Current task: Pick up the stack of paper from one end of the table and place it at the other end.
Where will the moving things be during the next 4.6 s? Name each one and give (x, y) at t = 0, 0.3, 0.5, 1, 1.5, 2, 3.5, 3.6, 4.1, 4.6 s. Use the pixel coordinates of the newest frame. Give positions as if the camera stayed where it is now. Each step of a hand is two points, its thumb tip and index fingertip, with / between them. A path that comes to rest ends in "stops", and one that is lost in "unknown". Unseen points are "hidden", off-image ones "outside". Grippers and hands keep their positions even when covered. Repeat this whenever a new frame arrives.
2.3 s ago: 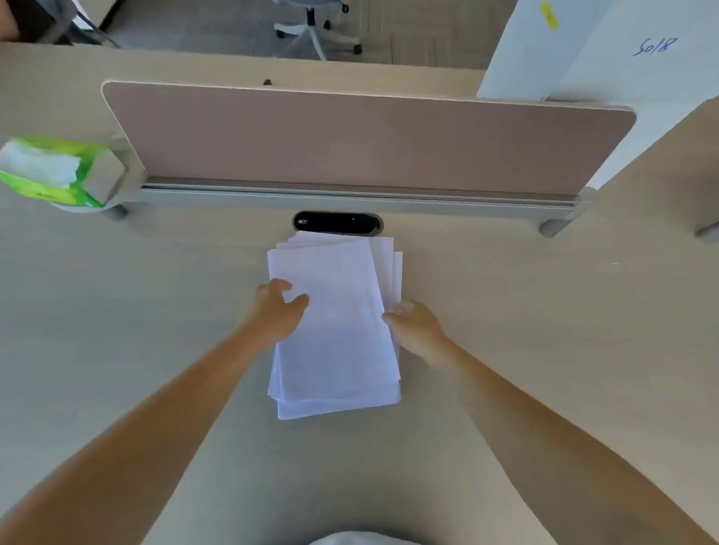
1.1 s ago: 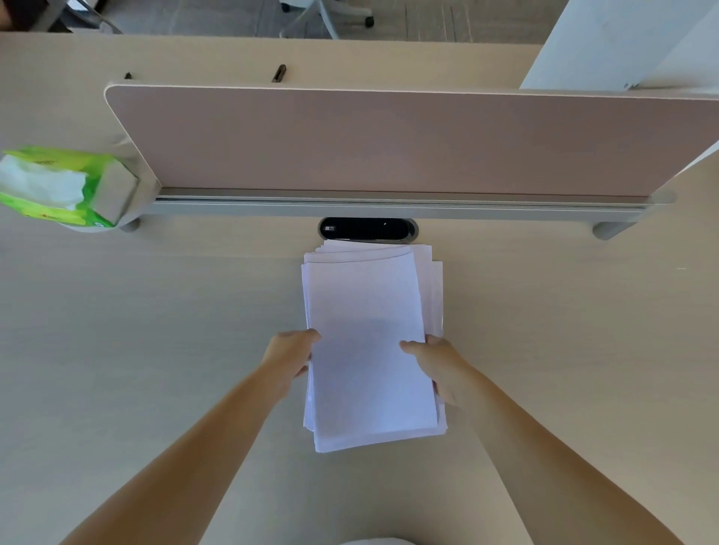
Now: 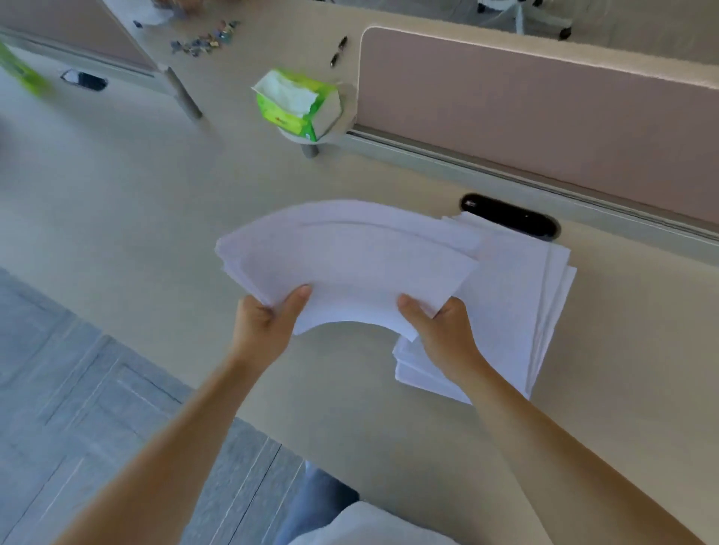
stack of white paper: (351, 267) (305, 304) (285, 317) (287, 329) (264, 336) (76, 309) outside outside outside outside
left hand: (309, 289)/(304, 290) (262, 306)/(261, 302) (221, 317)/(222, 302) (230, 326)/(221, 309) (206, 312)/(198, 318) outside outside outside outside outside
right hand: (399, 299)/(398, 301) (327, 307)/(331, 305) (313, 317)/(304, 309) (301, 345)/(305, 318) (303, 313)/(284, 334) (81, 244)/(97, 268) outside outside outside outside

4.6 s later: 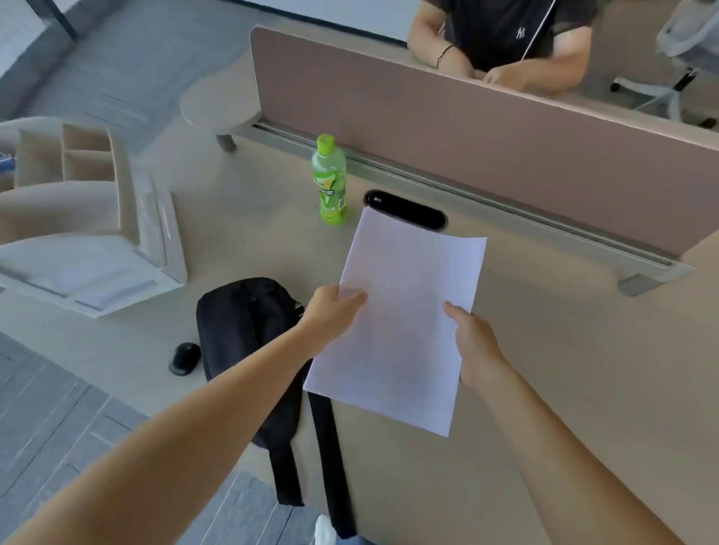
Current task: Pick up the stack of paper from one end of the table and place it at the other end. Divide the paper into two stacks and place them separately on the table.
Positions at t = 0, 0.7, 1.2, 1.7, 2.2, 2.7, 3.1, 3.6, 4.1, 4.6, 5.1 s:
stack of white paper: (401, 317) (382, 300) (381, 296) (379, 287) (385, 254) stops
left hand: (363, 294)/(364, 304) (360, 256)/(352, 274) (356, 253)/(341, 258) (364, 244)/(346, 240) (435, 340)/(438, 356) outside unknown
right hand: (442, 303)/(435, 304) (414, 277)/(410, 281) (422, 290)/(423, 296) (419, 292)/(423, 305) (565, 419)/(552, 426) outside unknown

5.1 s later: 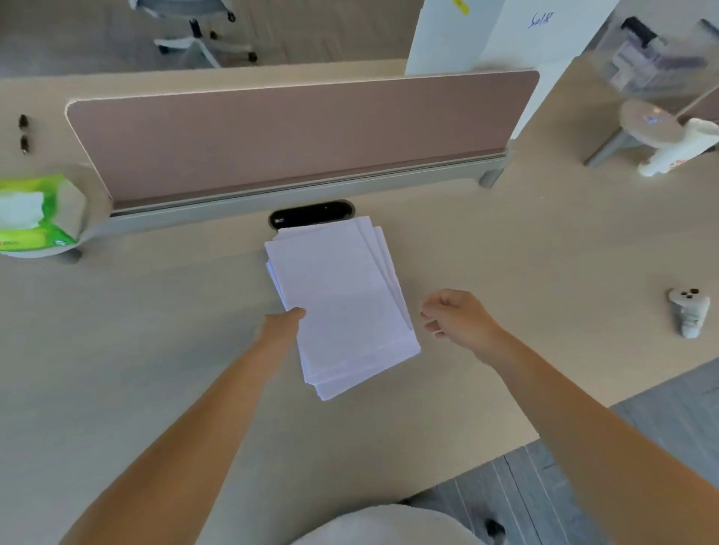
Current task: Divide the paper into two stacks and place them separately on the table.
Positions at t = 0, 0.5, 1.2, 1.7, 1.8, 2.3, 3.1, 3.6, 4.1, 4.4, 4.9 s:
stack of white paper: (339, 301) (336, 299) (334, 298) (338, 299) (340, 302) (323, 288) (196, 357) (184, 365) (190, 393) (174, 384) (172, 395)
left hand: (302, 308)/(297, 321) (303, 300)/(302, 315) (298, 300)/(294, 313) (301, 306)/(298, 314) (305, 309)/(302, 317) (293, 282)/(295, 290) (103, 371)/(116, 374) (101, 397)/(98, 391) (105, 432)/(79, 410) (98, 429)/(93, 407) outside/(64, 436)
right hand: (425, 306)/(422, 314) (385, 284)/(384, 287) (374, 282)/(390, 280) (373, 283)/(370, 287) (371, 282)/(371, 287) (369, 274)/(358, 268) (208, 316)/(214, 319) (196, 328)/(200, 327) (192, 347)/(187, 332) (179, 345)/(197, 341) (196, 313)/(188, 343)

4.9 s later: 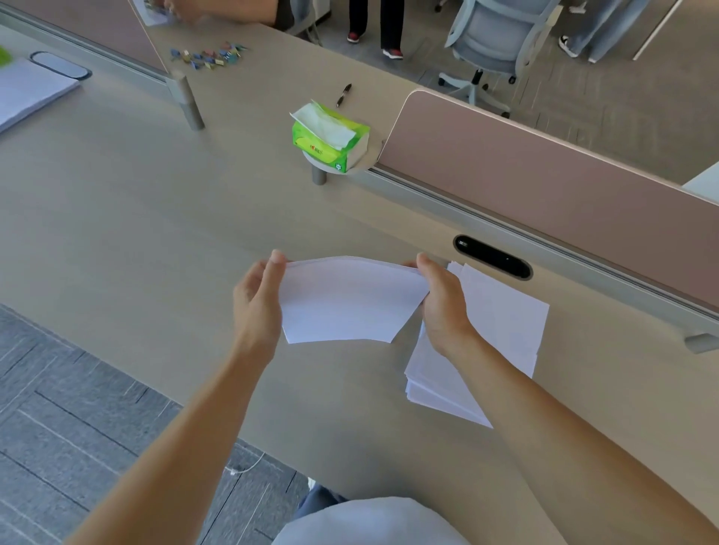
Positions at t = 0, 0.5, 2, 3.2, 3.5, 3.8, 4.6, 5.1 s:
stack of white paper: (347, 299) (348, 303) (330, 320) outside outside outside (125, 181) (187, 205)
left hand: (278, 252)/(300, 271) (282, 254)/(301, 274) (290, 314)/(266, 340) outside outside outside (66, 112)/(44, 117) (150, 144)/(150, 163)
right hand: (418, 256)/(394, 272) (418, 261)/(393, 273) (383, 298)/(376, 302) outside outside outside (122, 135)/(108, 138) (196, 165)/(187, 167)

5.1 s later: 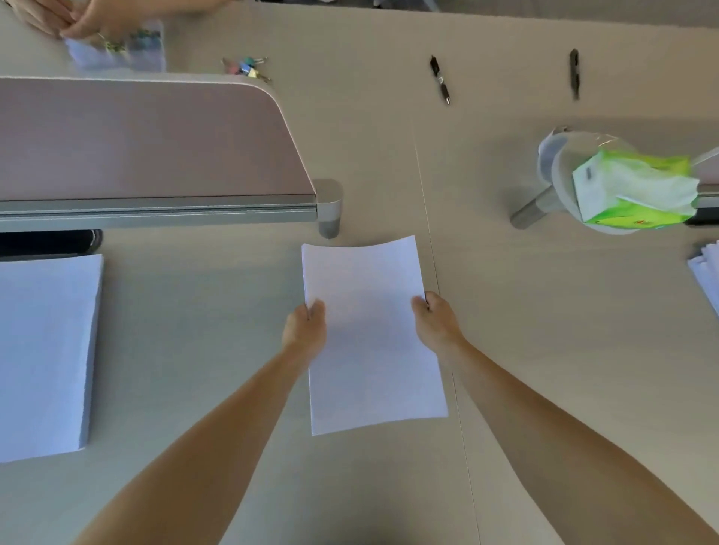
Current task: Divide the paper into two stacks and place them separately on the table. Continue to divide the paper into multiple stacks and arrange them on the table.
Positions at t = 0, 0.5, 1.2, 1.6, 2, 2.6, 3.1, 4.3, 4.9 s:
stack of white paper: (371, 334) (366, 330) (350, 295) stops
stack of white paper: (709, 273) (709, 273) (709, 273) (709, 273) (709, 273) (709, 273) (709, 273) outside (710, 317)
left hand: (317, 301)/(322, 320) (329, 313)/(304, 324) (471, 510)/(465, 511) outside outside outside outside outside outside
right hand: (419, 299)/(424, 314) (439, 302)/(442, 321) (654, 532)/outside outside outside outside outside outside outside

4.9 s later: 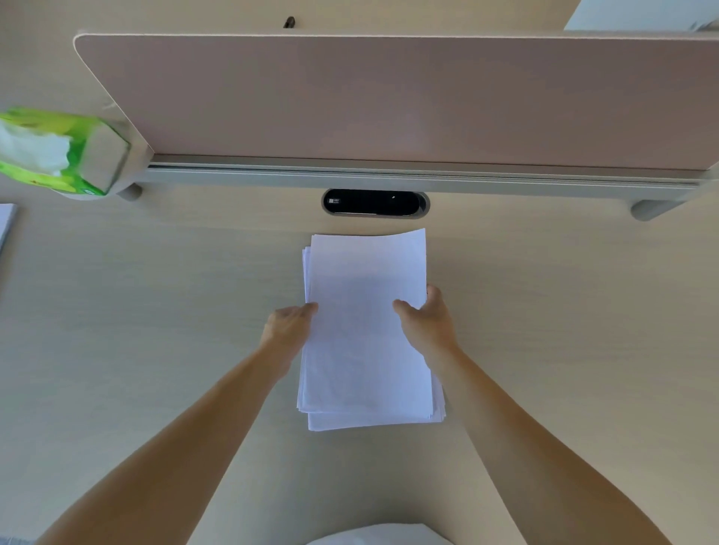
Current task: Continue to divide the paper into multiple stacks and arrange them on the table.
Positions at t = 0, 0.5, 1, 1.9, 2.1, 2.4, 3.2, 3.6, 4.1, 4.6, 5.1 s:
stack of white paper: (367, 324) (370, 323) (374, 321) (356, 305) (315, 269) (191, 291) (89, 412) (74, 427) (94, 415) (99, 393) (102, 376)
left hand: (315, 306)/(312, 322) (335, 308)/(316, 312) (346, 309)/(322, 301) (304, 277)/(313, 285) (264, 269)/(267, 280) (120, 337)/(147, 358) (25, 413)/(49, 408) (32, 428)/(11, 415) (1, 460)/(40, 404) (29, 394)/(11, 397) (21, 359)/(14, 396)
right hand: (399, 299)/(418, 287) (398, 300)/(430, 280) (397, 303)/(426, 282) (399, 291)/(390, 283) (366, 268)/(353, 255) (241, 306)/(227, 306) (110, 405)/(98, 404) (73, 445)/(82, 422) (127, 429)/(132, 403) (140, 400)/(142, 402) (150, 342)/(139, 348)

